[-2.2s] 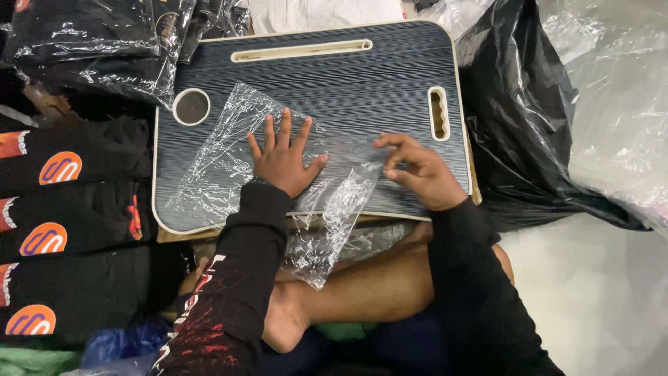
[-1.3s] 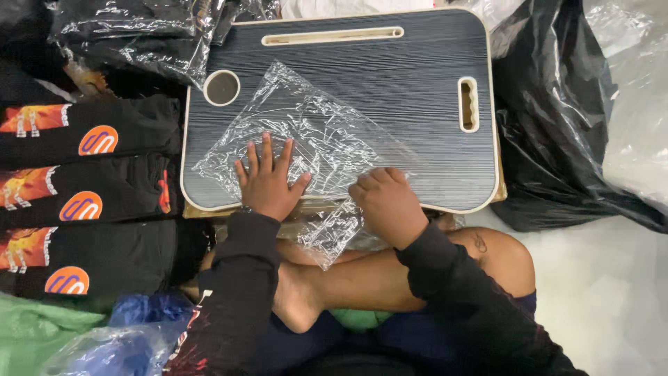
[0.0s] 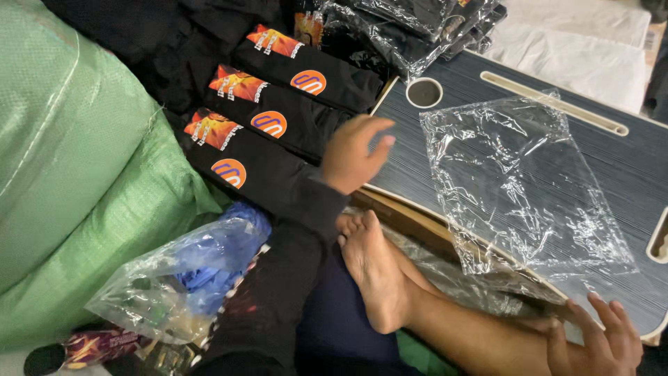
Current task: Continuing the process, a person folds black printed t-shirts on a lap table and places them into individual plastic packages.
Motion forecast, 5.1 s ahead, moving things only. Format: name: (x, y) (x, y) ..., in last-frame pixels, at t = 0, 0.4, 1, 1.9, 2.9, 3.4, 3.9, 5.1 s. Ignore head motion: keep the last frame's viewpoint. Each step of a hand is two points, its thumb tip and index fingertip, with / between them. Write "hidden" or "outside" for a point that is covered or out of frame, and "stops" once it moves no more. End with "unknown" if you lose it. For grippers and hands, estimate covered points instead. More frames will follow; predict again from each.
black printed t-shirt: (245, 167) (246, 165) (238, 164) (383, 277) outside outside outside outside
left hand: (391, 148)/(394, 134) (302, 211)/(295, 180) (258, 199)/(257, 178) (310, 241)/(351, 250) outside outside outside outside
right hand: (557, 322)/(571, 308) (442, 328)/(445, 307) (342, 245)/(334, 232) (395, 297)/(394, 254) outside outside outside outside

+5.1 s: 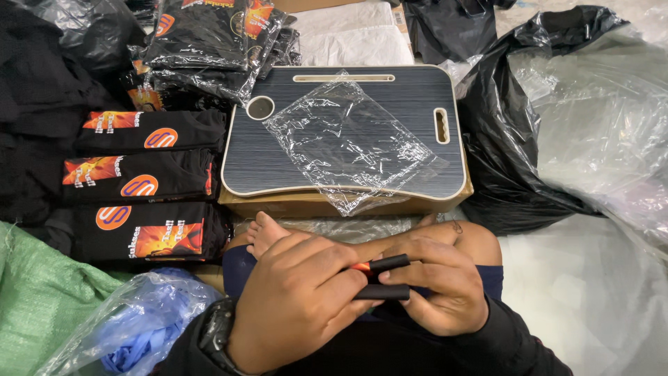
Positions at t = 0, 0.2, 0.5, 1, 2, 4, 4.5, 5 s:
clear plastic bag: (350, 143) (350, 143) (350, 143) (346, 145) (343, 142) (536, 97) (524, 119) (366, 142)
black printed t-shirt: (374, 282) (373, 279) (376, 241) (437, 235) (394, 248) (454, 159) (510, 95) (343, 144)
left hand: (379, 303)/(358, 290) (374, 296)/(356, 280) (354, 200)/(350, 195) (369, 213)/(365, 196) (361, 194)/(359, 190) (278, 257)/(373, 63) (427, 310)/(431, 198) (301, 160)/(311, 158)
right hand: (398, 304)/(382, 284) (379, 321)/(378, 297) (393, 282)/(401, 279) (439, 238)/(436, 223) (387, 242)/(380, 226) (391, 259)/(416, 215) (468, 174)/(481, 147) (347, 157)/(339, 140)

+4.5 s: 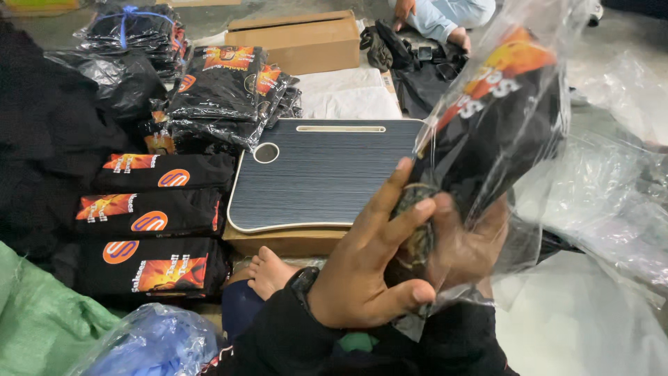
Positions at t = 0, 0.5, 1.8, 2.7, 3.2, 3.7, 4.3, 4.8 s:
clear plastic bag: (491, 157) (362, 181) (342, 180) (332, 167) (333, 173) (335, 174) (333, 175) (326, 168)
black printed t-shirt: (480, 141) (340, 181) (339, 182) (328, 170) (327, 179) (335, 181) (331, 178) (325, 170)
left hand: (428, 297)/(427, 209) (305, 199)/(313, 198) (315, 200)/(321, 207) (330, 247)/(314, 240) (319, 250)/(322, 243) (319, 250)/(320, 241) (335, 252)/(341, 246) (334, 249)/(338, 241)
right hand: (454, 203)/(462, 180) (347, 197)/(340, 182) (373, 191)/(357, 174) (325, 246)/(331, 205) (340, 252)/(339, 220) (364, 246)/(376, 216) (339, 227)/(340, 202) (339, 215)/(336, 189)

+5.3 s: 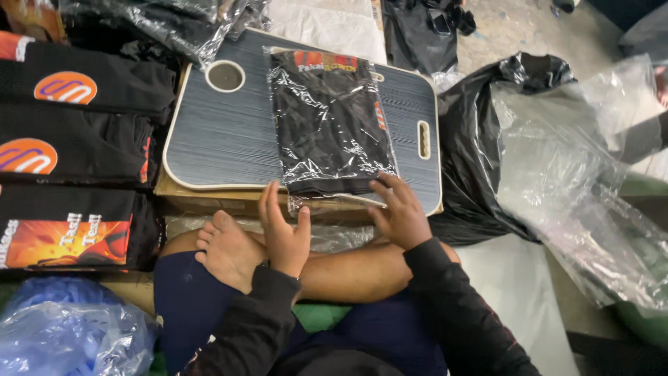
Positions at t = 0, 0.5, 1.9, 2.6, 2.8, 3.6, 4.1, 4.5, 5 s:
left hand: (306, 213)/(281, 190) (295, 189)/(297, 183) (304, 195)/(301, 193) (301, 218)/(298, 189) (294, 207)/(292, 197) (284, 179)/(279, 184) (289, 181)/(287, 182) (283, 176)/(281, 168) (321, 207)/(322, 170)
right hand: (367, 216)/(366, 190) (383, 187)/(385, 184) (384, 198)/(386, 193) (375, 220)/(383, 191) (385, 206)/(383, 196) (391, 184)/(388, 181) (390, 183)/(388, 173) (383, 193)/(383, 172) (355, 197)/(354, 175)

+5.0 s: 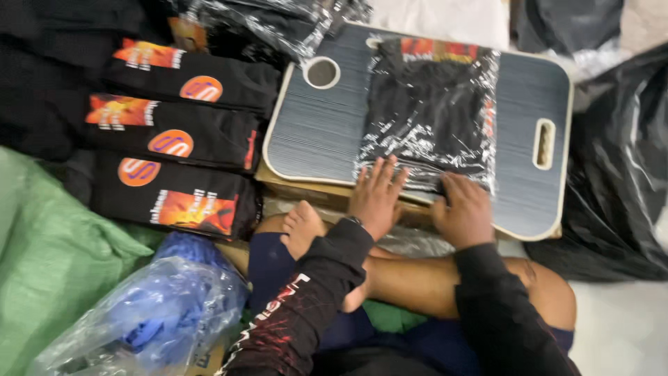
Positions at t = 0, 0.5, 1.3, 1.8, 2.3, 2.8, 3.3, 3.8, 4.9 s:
clear plastic bag: (431, 117) (436, 107) (426, 239) (518, 31) (429, 16) stops
black printed t-shirt: (431, 117) (436, 107) (426, 239) (518, 32) (429, 16) stops
clear plastic bag: hidden hidden hidden hidden hidden hidden outside outside (442, 162)
left hand: (403, 213)/(408, 175) (402, 201)/(411, 167) (396, 306)/(407, 281) (335, 224)/(334, 217) (335, 219)/(336, 215) (327, 221)/(327, 226) (322, 225)/(319, 223) (326, 231)/(330, 227) (376, 169)/(370, 148)
right hand: (442, 206)/(445, 183) (489, 205)/(490, 187) (489, 314)/(467, 304) (507, 38)/(451, 67) (474, 46)/(480, 17) outside outside outside (485, 227)/(492, 207)

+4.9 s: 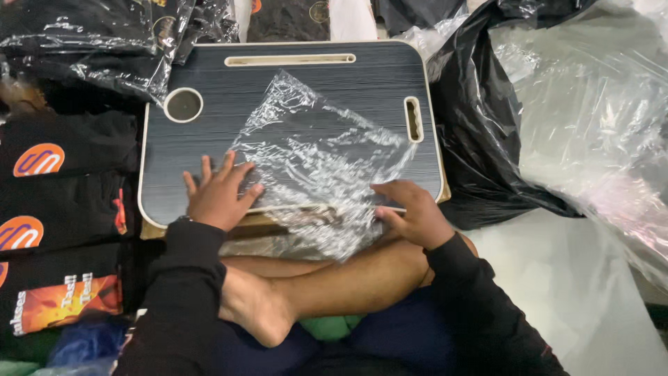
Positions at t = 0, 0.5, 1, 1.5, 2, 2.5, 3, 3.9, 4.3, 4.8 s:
clear plastic bag: (322, 167) (295, 179) (288, 179) (300, 180) (296, 180) (296, 179) (284, 199) (265, 171) stops
black printed t-shirt: (47, 214) (47, 214) (47, 214) (47, 214) (47, 214) (47, 214) (47, 214) outside outside (77, 282)
left hand: (261, 193)/(252, 173) (310, 166)/(292, 137) (309, 168)/(292, 140) (309, 171)/(291, 142) (308, 169)/(290, 141) (310, 165)/(291, 137) (298, 172)/(278, 142) (76, 233)/(54, 209) (89, 212)/(73, 223) (140, 347)/(140, 316)
right hand: (371, 219)/(374, 197) (386, 199)/(395, 190) (383, 201)/(383, 200) (415, 229)/(415, 234) (409, 197)/(432, 164) (335, 267)/(338, 265) (366, 261)/(360, 239) (336, 193)/(343, 168) (298, 216)/(297, 187) (197, 241)/(163, 276)

